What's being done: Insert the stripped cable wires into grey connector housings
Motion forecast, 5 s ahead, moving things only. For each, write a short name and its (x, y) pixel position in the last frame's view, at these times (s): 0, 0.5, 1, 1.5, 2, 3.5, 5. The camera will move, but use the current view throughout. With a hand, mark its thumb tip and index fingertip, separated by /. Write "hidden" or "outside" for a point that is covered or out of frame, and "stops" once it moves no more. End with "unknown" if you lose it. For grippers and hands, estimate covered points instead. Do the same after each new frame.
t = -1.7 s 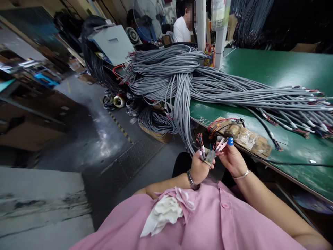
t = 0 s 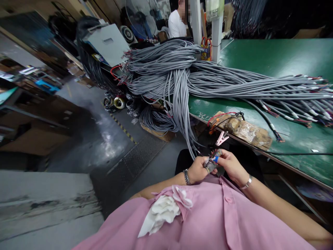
grey cables with stripped wire ends: (209, 161) (195, 152) (197, 153) (198, 155) (194, 152) (205, 146) (205, 147)
left hand: (219, 168)/(216, 169) (208, 152)/(209, 156) (210, 155)/(209, 160) (210, 157)/(209, 161) (206, 150)/(206, 155) (217, 150)/(214, 157) (218, 151)/(215, 157)
right hand: (212, 157)/(216, 159) (214, 152)/(217, 155) (215, 149)/(214, 156) (210, 155)/(211, 157) (211, 154)/(214, 157) (228, 134)/(221, 139) (231, 134)/(218, 138)

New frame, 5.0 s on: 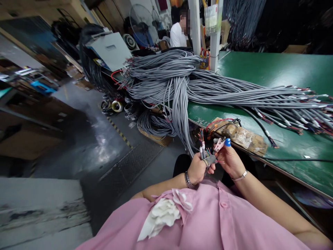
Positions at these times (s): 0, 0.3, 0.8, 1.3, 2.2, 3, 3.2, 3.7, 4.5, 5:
grey cables with stripped wire ends: (203, 152) (201, 154) (201, 152) (201, 153) (201, 153) (204, 159) (199, 156) (197, 154) (200, 156) (199, 158)
left hand: (216, 156)/(213, 162) (214, 158)/(212, 164) (213, 154)/(213, 159) (213, 156)/(212, 161) (212, 154)/(212, 158) (215, 164)/(213, 167) (211, 156)/(212, 162) (209, 156)/(210, 162) (211, 158)/(213, 164) (211, 160)/(212, 165)
right hand: (229, 139)/(216, 144) (230, 139)/(219, 145) (227, 142)/(219, 147) (231, 140)/(218, 145) (226, 141)/(214, 145) (214, 159)/(213, 160) (215, 161)/(215, 158) (219, 152)/(217, 156) (214, 159)/(215, 161) (211, 158)/(213, 160)

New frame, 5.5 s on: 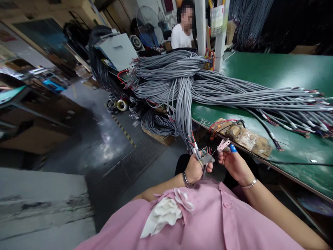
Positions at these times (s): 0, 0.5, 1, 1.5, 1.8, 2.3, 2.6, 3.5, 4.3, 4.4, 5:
grey cables with stripped wire ends: (198, 153) (205, 150) (204, 153) (205, 152) (205, 152) (202, 154) (204, 152) (204, 157) (213, 168) (212, 167) (206, 176)
left hand: (212, 156)/(211, 160) (220, 154)/(218, 160) (219, 159)/(217, 163) (219, 156)/(218, 161) (218, 154)/(217, 160) (216, 155)/(214, 161) (217, 153)/(217, 159) (215, 159)/(216, 163) (217, 175)/(220, 172) (211, 169)/(217, 168) (186, 162)/(190, 163)
right hand: (230, 146)/(222, 151) (230, 140)/(221, 144) (235, 140)/(222, 146) (232, 142)/(221, 147) (230, 140)/(221, 143) (228, 142)/(221, 145) (230, 143)/(224, 148) (232, 145)/(225, 148) (220, 167)/(220, 164) (220, 167)/(220, 165) (234, 163)/(232, 161)

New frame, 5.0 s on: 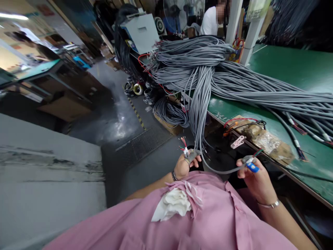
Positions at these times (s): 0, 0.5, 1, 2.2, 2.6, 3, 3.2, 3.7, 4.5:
grey cables with stripped wire ends: (214, 170) (213, 158) (217, 155) (212, 152) (219, 147) (222, 145) stops
left hand: (196, 153)/(200, 154) (216, 156)/(218, 155) (226, 159)/(224, 164) (224, 154)/(221, 160) (231, 157)/(225, 161) (233, 156)/(226, 156) (234, 155)/(227, 157) (235, 158)/(228, 160) (236, 153)/(230, 157)
right hand: (248, 163)/(245, 161) (227, 165)/(226, 164) (232, 159)/(229, 159) (228, 156)/(229, 159) (250, 143)/(235, 148) (247, 142)/(234, 145) (249, 139)/(236, 141) (253, 140)/(237, 144) (252, 139)/(235, 139)

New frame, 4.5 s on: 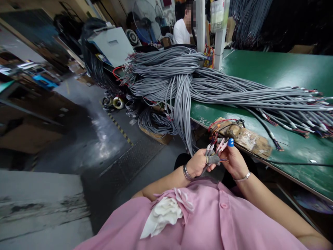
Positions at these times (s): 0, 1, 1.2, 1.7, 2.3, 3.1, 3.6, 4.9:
grey cables with stripped wire ends: (209, 152) (210, 153) (211, 154) (208, 157) (210, 154) (204, 152) (209, 160) (204, 160)
left hand: (221, 157)/(217, 162) (221, 156)/(216, 161) (223, 158)/(218, 162) (220, 159)/(216, 165) (221, 158)/(217, 162) (216, 154)/(213, 159) (219, 164)/(215, 167) (214, 164)/(212, 167)
right hand: (233, 140)/(219, 142) (229, 142)/(220, 145) (229, 142)/(221, 146) (233, 140)/(222, 146) (229, 141)/(222, 144) (229, 142)/(221, 146) (216, 158)/(217, 159) (213, 160)/(215, 163)

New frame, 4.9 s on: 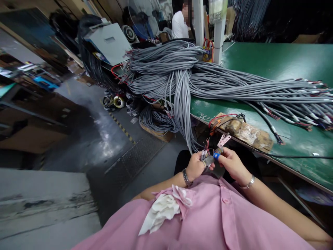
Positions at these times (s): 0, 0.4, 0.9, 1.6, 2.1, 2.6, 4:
grey cables with stripped wire ends: (204, 156) (196, 152) (200, 153) (202, 154) (199, 153) (203, 148) (205, 149)
left hand: (215, 159)/(212, 162) (208, 151)/(207, 155) (211, 154)/(209, 158) (212, 156)/(210, 159) (209, 153)/(209, 158) (216, 152)/(212, 157) (218, 152)/(215, 157)
right hand: (213, 155)/(216, 158) (213, 153)/(215, 156) (211, 151)/(211, 154) (211, 152)/(212, 155) (213, 153)/(215, 156) (234, 137)/(222, 143) (229, 136)/(222, 140)

